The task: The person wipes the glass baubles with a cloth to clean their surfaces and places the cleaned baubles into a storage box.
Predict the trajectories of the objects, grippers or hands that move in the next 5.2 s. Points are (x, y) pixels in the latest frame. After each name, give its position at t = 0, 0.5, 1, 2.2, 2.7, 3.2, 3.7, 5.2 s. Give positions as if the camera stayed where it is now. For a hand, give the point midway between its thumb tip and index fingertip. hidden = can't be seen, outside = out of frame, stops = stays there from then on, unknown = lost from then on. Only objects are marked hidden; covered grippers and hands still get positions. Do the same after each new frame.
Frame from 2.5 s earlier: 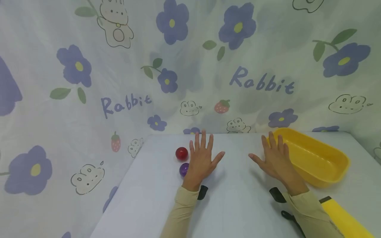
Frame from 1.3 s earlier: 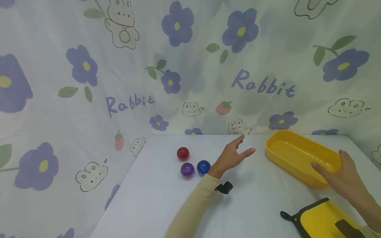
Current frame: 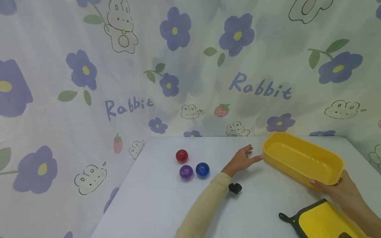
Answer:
yellow plastic storage box: (303, 160) (301, 161) (298, 162) (287, 160) (279, 159) (270, 159) (261, 159) (250, 160)
left hand: (252, 151) (258, 150) (268, 156) (257, 160) (251, 160) (243, 160) (234, 160) (224, 163)
right hand: (311, 170) (319, 173) (319, 171) (304, 169) (296, 167) (285, 166) (276, 164) (265, 167)

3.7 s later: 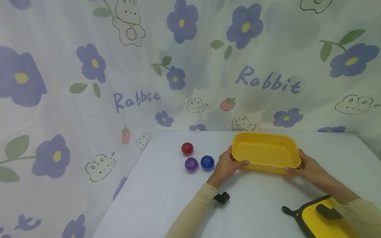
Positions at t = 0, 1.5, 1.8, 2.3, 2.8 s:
yellow plastic storage box: (266, 153) (255, 155) stops
left hand: (239, 154) (228, 157) stops
right hand: (282, 159) (270, 162) stops

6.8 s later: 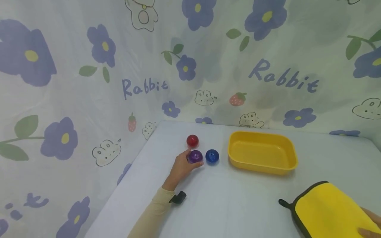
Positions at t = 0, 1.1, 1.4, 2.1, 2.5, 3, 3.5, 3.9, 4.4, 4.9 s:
yellow cloth with black trim: hidden (320, 187) (314, 179) (304, 154) (288, 146) (267, 156) (265, 151) stops
purple glass bauble: (195, 157) (200, 153) (211, 150) (231, 146) (243, 146) (251, 149) stops
left hand: (190, 157) (195, 153) (206, 150) (226, 146) (239, 147) (247, 148) (248, 147) stops

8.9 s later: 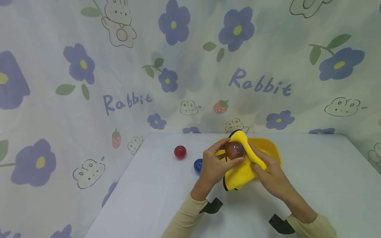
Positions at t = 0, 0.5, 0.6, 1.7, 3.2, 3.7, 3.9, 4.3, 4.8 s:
yellow cloth with black trim: (247, 160) (249, 156) (249, 155) (249, 151) (248, 158) (248, 151) (248, 151) (250, 151) (249, 158)
purple glass bauble: (235, 151) (234, 151) (234, 152) (243, 159) (233, 152) (241, 158) (242, 159) (243, 158) (238, 153)
left hand: (232, 149) (232, 151) (233, 152) (243, 160) (232, 151) (240, 158) (242, 159) (242, 159) (237, 152)

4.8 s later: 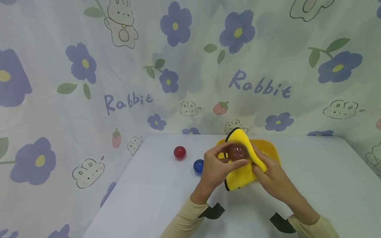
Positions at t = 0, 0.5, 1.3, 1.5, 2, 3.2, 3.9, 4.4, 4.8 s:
yellow cloth with black trim: (249, 159) (248, 160) (248, 153) (247, 152) (247, 150) (247, 162) (247, 152) (249, 150) (251, 153)
purple glass bauble: (238, 153) (235, 152) (239, 158) (242, 160) (243, 160) (234, 152) (240, 158) (244, 160) (242, 156)
left hand: (238, 152) (234, 149) (239, 158) (241, 161) (242, 162) (232, 152) (239, 158) (243, 160) (241, 156)

